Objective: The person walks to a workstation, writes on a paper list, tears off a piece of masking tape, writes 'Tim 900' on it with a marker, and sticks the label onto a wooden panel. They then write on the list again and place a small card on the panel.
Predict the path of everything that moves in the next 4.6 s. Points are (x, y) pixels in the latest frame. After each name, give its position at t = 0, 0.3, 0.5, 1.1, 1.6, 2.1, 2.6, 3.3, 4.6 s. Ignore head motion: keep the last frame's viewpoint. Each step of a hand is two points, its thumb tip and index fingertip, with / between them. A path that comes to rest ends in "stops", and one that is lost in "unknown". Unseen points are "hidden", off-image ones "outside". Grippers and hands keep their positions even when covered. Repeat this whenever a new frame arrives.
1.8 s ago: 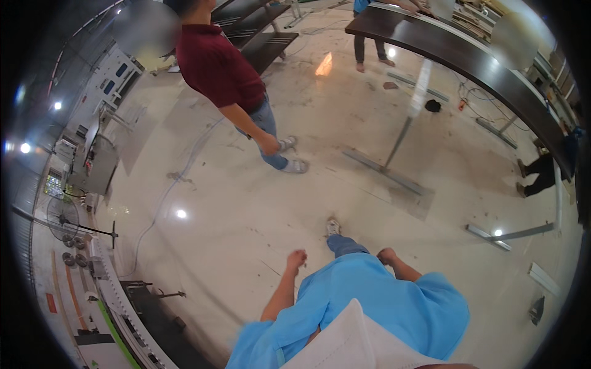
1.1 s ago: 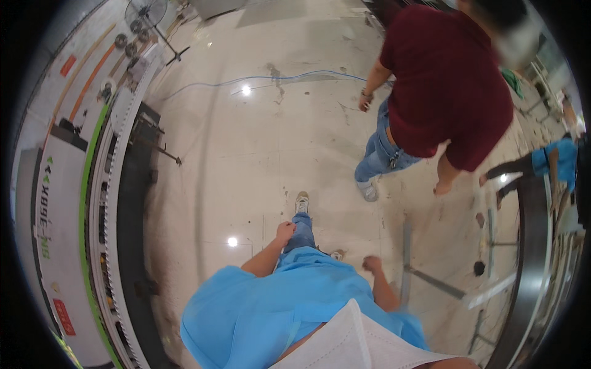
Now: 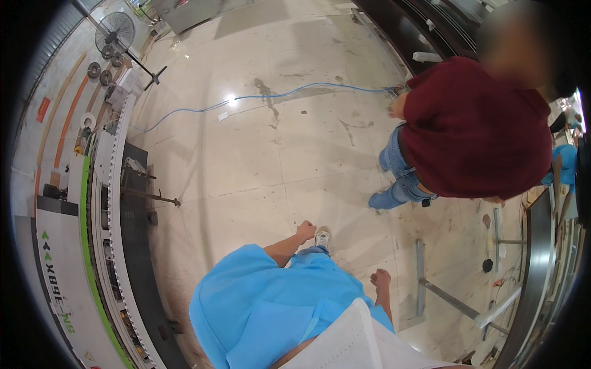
left hand: (315, 226)/(314, 227) (307, 229)/(306, 230) (309, 217)/(308, 219) (289, 229)/(289, 230) (250, 210)/(251, 212) (230, 187)/(232, 188) (213, 129)/(215, 131) (196, 85)/(198, 87) (216, 31)/(216, 32)
right hand: (377, 270)/(376, 269) (363, 294)/(367, 296) (363, 279)/(363, 279) (374, 252)/(373, 250) (330, 188)/(328, 190) (318, 168)/(318, 166) (253, 78)/(253, 82) (267, 85)/(269, 86) (210, 98)/(210, 99)

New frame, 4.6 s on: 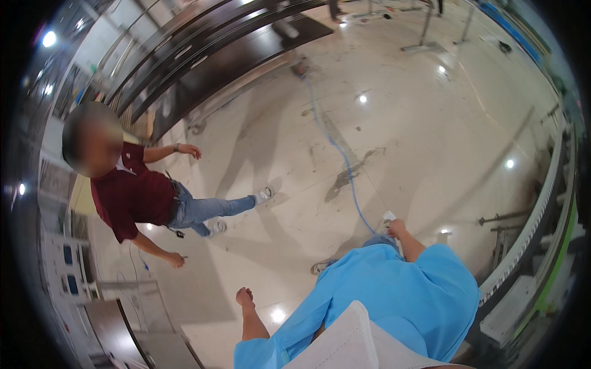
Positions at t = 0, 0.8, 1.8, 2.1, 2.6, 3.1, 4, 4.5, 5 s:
left hand: (246, 286)/(247, 286) (446, 135)/(435, 128) (467, 84)/(464, 85) (460, 100)/(457, 103) (506, 76)/(505, 79) (497, 79)/(497, 80) (516, 67)/(515, 69) (520, 64)/(519, 64) (534, 69)/(533, 70)
right hand: (386, 223)/(385, 226) (445, 205)/(443, 205) (491, 165)/(488, 166) (512, 126)/(510, 127) (505, 141)/(503, 142) (532, 105)/(531, 106) (536, 96)/(535, 97) (537, 93)/(537, 95) (542, 94)/(542, 95)

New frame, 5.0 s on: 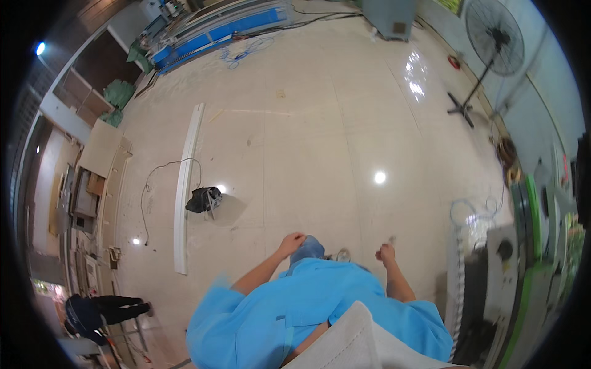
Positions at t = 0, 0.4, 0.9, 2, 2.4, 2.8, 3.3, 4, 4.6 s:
long white label strip: (374, 33) (374, 33) (374, 33) (374, 33) (374, 33) (374, 33) (371, 35) outside outside
left hand: (303, 237)/(304, 238) (279, 216)/(279, 218) (284, 106)/(283, 109) (341, 37)/(341, 40) (357, 31)/(356, 33) (361, 32)/(361, 33) (364, 28)/(363, 29) outside outside
right hand: (381, 249)/(381, 247) (374, 151)/(373, 151) (362, 166)/(367, 168) (381, 91)/(381, 90) (387, 43)/(390, 45) (377, 43)/(378, 43) (375, 43)/(376, 44) outside outside

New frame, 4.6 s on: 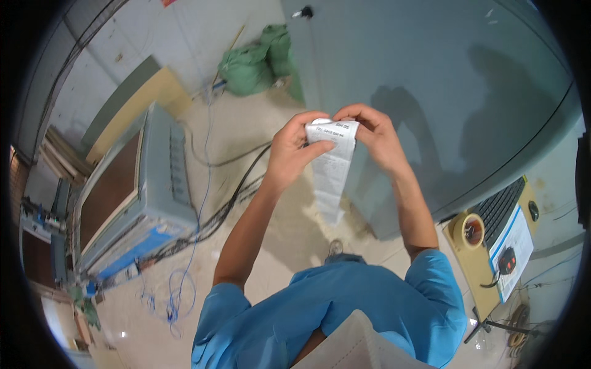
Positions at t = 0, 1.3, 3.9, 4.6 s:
long white label strip: (332, 164) (392, 59) (345, 54) (345, 54)
left hand: (331, 144)/(321, 108) outside (318, 138)/(318, 138) (396, 283)/(394, 279)
right hand: (346, 124)/(336, 114) outside unknown

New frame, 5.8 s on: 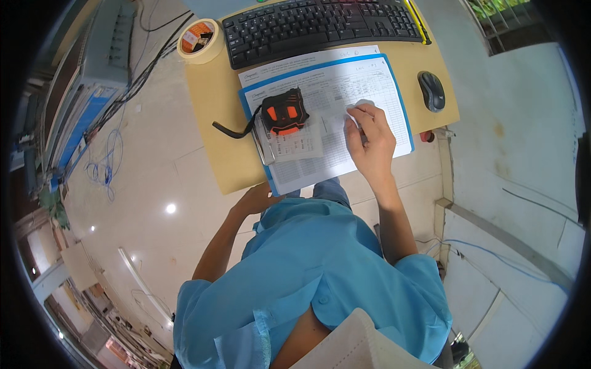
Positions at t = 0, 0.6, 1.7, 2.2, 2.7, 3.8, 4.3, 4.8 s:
black and orange tape measure: (284, 113) (282, 108) (244, 136) (242, 131) stops
left hand: (283, 197)/(281, 187) (296, 127)/(272, 86) (241, 103)/(202, 71) unknown
right hand: (350, 123)/(351, 114) (347, 167)/(341, 136) unknown

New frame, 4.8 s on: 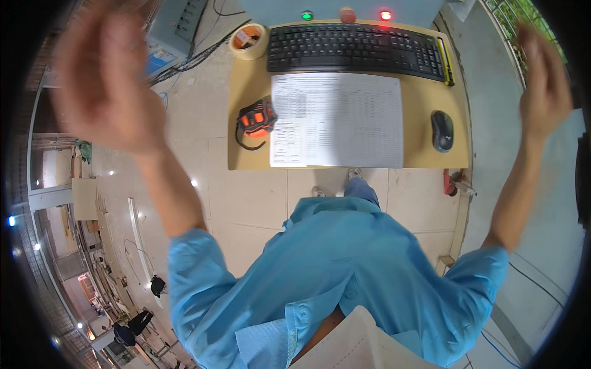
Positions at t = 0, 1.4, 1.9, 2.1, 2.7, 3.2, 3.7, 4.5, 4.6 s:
black pen: hidden (308, 69) (369, 64) (444, 99) (405, 135) (397, 129) (410, 122) stops
left hand: (158, 54)/(140, 37) (274, 125)/(250, 97) (272, 127)/(245, 97) (267, 135)/(250, 110) (324, 152)/(325, 128) (322, 153)/(320, 128) (318, 150)/(319, 126) (274, 128)/(236, 107) (272, 127)/(238, 105)
right hand: (516, 63)/(511, 45) (321, 79)/(321, 77) (361, 69)/(367, 61) (439, 91)/(430, 83) (397, 126)/(395, 122) (388, 125)/(388, 119) (399, 111)/(398, 106) stops

